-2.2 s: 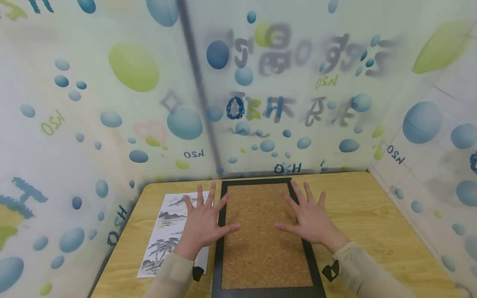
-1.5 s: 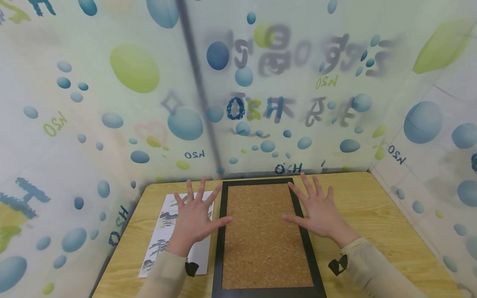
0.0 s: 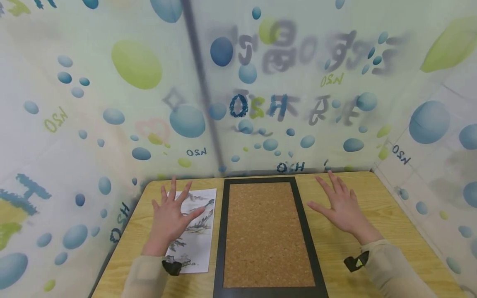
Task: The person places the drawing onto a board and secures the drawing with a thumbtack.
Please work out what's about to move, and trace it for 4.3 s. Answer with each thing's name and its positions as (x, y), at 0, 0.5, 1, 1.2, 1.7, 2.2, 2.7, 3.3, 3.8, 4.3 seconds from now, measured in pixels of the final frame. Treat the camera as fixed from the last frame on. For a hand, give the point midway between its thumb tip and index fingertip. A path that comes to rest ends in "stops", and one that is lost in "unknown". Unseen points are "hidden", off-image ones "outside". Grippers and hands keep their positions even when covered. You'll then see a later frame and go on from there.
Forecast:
right hand: (310, 189) (320, 188) (325, 191) (324, 194) (320, 205) (321, 211) stops

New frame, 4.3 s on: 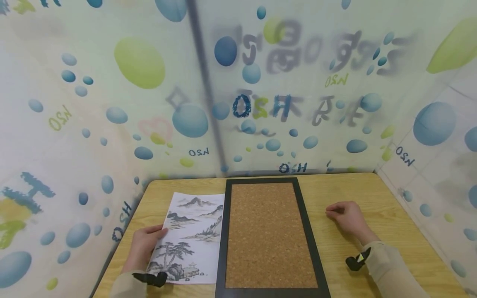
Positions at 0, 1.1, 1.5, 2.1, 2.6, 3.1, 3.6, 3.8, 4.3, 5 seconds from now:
ink landscape drawing on white paper: (191, 235) (183, 226) (189, 220) (203, 215) (216, 210) (234, 210) (249, 215) (253, 217) (262, 220) (266, 226)
small metal thumbtack: (326, 214) (327, 205) (326, 202) (324, 195) (317, 189) (309, 185) (303, 181) (300, 180) (294, 180) (284, 181)
left hand: (161, 229) (151, 224) (157, 218) (170, 212) (183, 206) (201, 206) (216, 210) (220, 211) (228, 215) (233, 219)
right hand: (323, 213) (324, 205) (323, 202) (320, 194) (313, 188) (306, 184) (299, 181) (297, 180) (292, 178) (282, 180)

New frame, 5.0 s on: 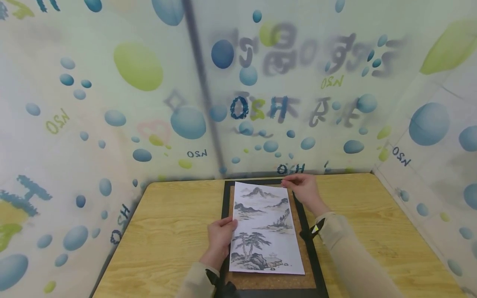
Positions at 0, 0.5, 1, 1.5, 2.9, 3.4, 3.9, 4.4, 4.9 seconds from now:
small metal thumbtack: (282, 182) (279, 183) (271, 184) (267, 189) (265, 194) stops
right hand: (279, 181) (276, 183) (270, 183) (265, 187) (263, 190) stops

